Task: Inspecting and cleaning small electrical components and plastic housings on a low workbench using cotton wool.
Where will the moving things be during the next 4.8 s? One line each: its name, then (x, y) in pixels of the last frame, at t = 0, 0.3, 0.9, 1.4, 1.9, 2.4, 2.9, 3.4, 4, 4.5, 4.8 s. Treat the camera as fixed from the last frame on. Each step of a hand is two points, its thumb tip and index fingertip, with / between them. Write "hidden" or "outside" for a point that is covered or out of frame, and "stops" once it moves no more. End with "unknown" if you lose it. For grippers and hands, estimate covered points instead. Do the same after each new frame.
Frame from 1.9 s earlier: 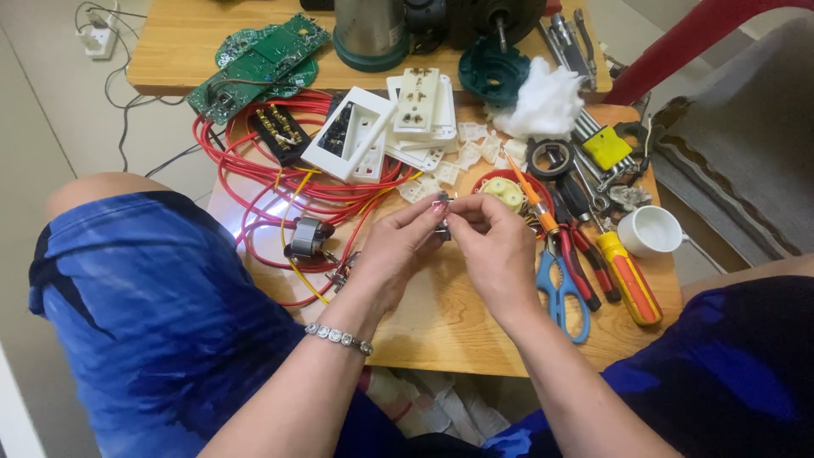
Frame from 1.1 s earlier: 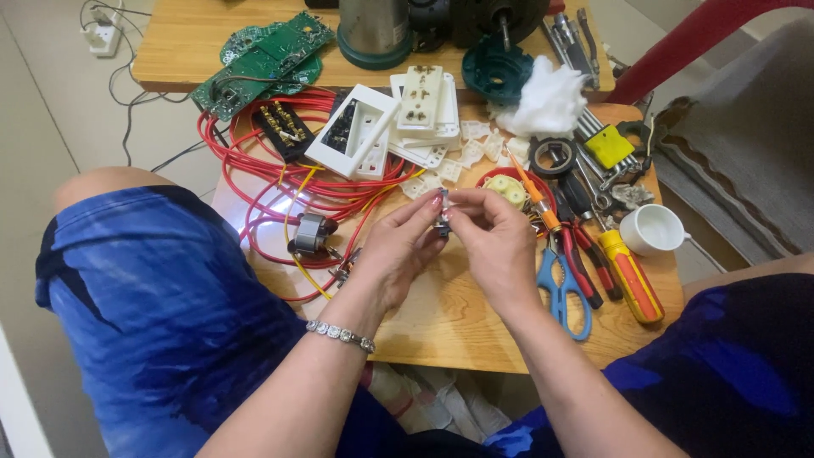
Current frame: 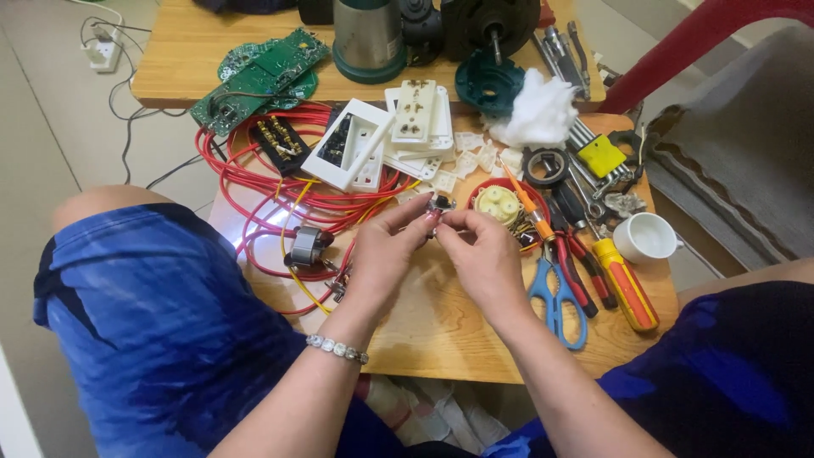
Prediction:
left hand: (436, 219)/(427, 194) (436, 219)/(429, 188) (445, 214)/(436, 195) (437, 212)/(431, 197) (446, 217)/(437, 201) (454, 228)/(448, 207) (456, 226)/(450, 204) (434, 211)/(429, 196) (427, 199)/(421, 189) (434, 204)/(429, 193) (438, 207)/(432, 193)

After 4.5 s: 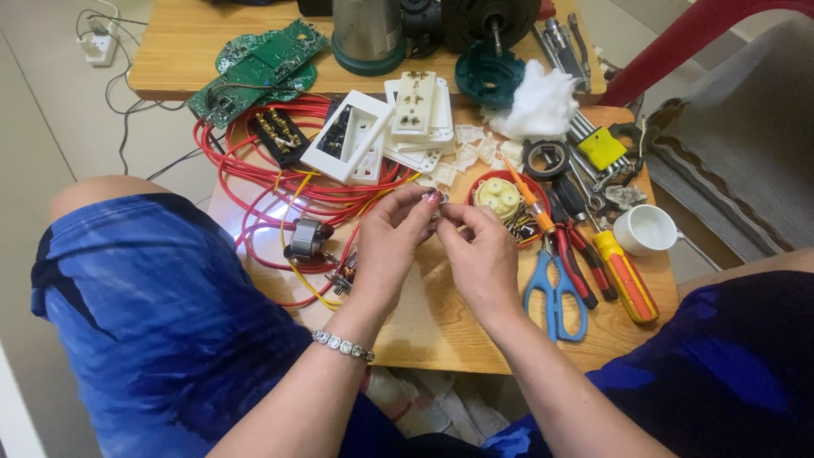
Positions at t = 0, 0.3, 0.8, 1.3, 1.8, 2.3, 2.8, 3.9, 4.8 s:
small black and white electrical switch component: (435, 207) (439, 204) (447, 210) (448, 212) (450, 215) (442, 208) (444, 213) (445, 218) (452, 214)
left hand: (436, 198)/(431, 187) (440, 201)/(433, 187) (451, 214)/(444, 193) (454, 218)/(446, 196) (458, 222)/(450, 198) (445, 211)/(436, 192) (448, 218)/(440, 199) (441, 209)/(438, 201) (450, 214)/(445, 199)
right hand: (438, 226)/(437, 214) (439, 225)/(436, 213) (442, 218)/(444, 215) (444, 219)/(443, 215) (449, 218)/(442, 218) (440, 217)/(438, 215) (447, 224)/(444, 221) (453, 221)/(450, 216) (455, 219)/(448, 214)

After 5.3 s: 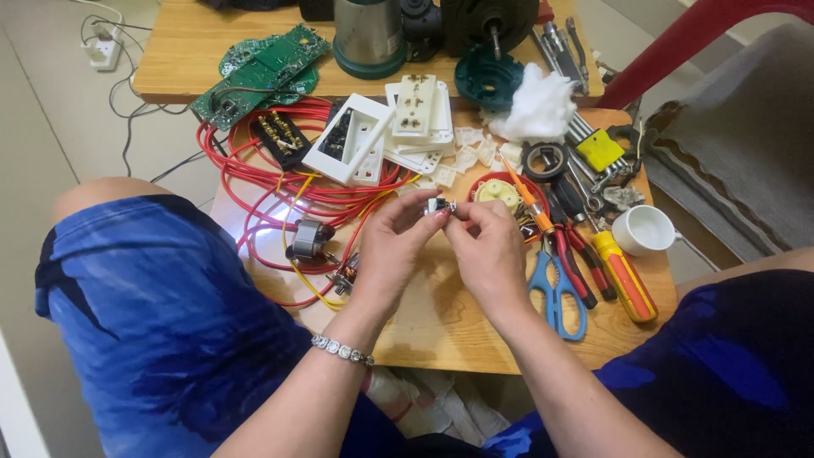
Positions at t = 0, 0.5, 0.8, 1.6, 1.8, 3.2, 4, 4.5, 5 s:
left hand: (448, 217)/(437, 187) (444, 218)/(432, 194) (447, 221)/(436, 196) (451, 223)/(439, 197) (452, 222)/(439, 196) (446, 218)/(434, 195) (439, 207)/(434, 200) (433, 200)/(426, 203) (427, 197)/(424, 206)

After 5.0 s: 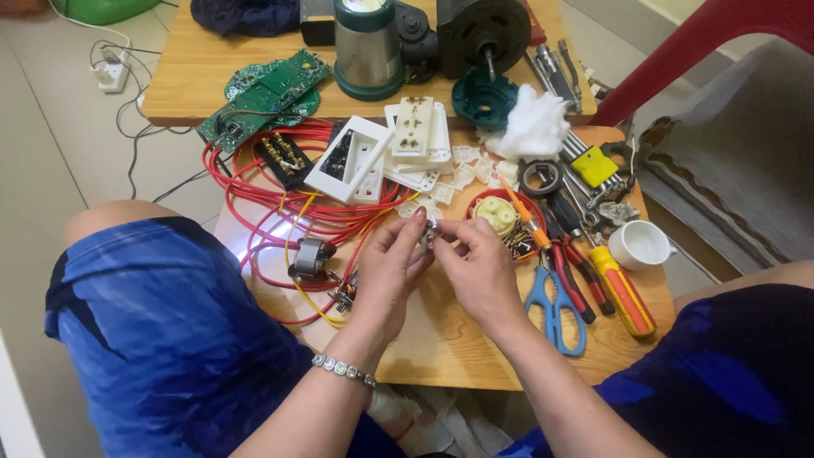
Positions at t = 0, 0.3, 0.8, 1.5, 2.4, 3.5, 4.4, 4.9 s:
left hand: (424, 213)/(421, 221) (430, 216)/(424, 220) (434, 217)/(427, 219) (428, 217)/(428, 216) (414, 208)/(418, 215) (417, 213)/(427, 216) (418, 212)/(425, 222) (443, 225)/(437, 217)

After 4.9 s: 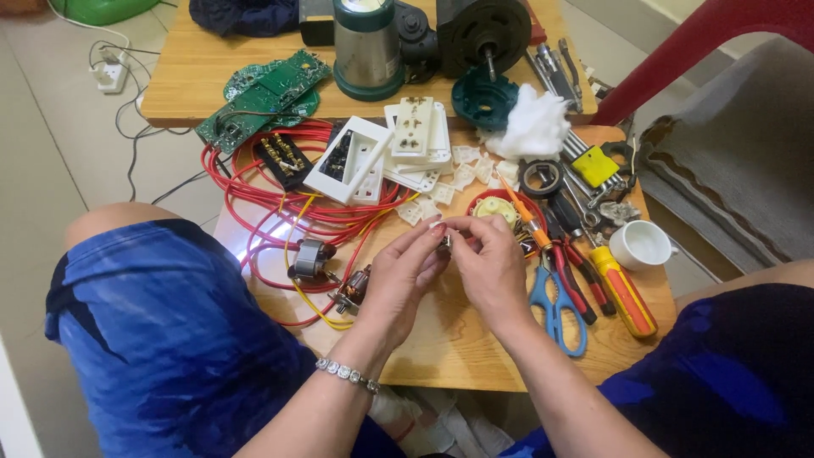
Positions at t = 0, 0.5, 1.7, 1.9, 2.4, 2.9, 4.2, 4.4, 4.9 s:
left hand: (447, 226)/(441, 218) (451, 232)/(433, 213) (449, 247)/(434, 226) (450, 248)/(429, 228) (450, 243)/(425, 220) (447, 240)/(422, 214) (448, 242)/(430, 219) (446, 239)/(425, 211) (451, 237)/(441, 215)
right hand: (449, 238)/(444, 226) (451, 230)/(446, 224) (451, 233)/(449, 225) (450, 237)/(443, 232) (448, 230)/(439, 226) (441, 235)/(441, 226) (447, 238)/(443, 225) (452, 229)/(450, 214) (458, 227)/(461, 210)

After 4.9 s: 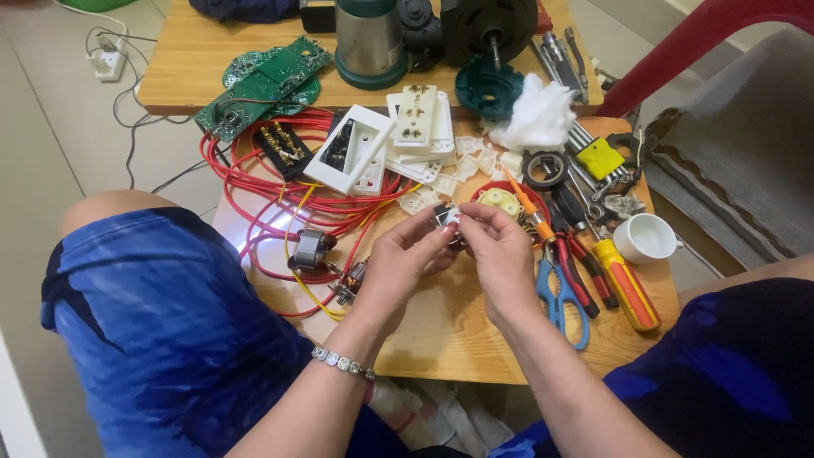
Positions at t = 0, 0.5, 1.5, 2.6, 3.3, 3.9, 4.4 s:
left hand: (450, 230)/(440, 208) (439, 222)/(430, 211) (441, 223)/(435, 212) (440, 222)/(435, 206) (447, 230)/(442, 206) (447, 234)/(443, 211) (433, 216)/(429, 201)
right hand: (457, 221)/(460, 203) (442, 223)/(439, 217) (451, 218)/(446, 214) (448, 217)/(446, 209) (451, 220)/(448, 209) (457, 222)/(455, 218) (465, 207)/(461, 204)

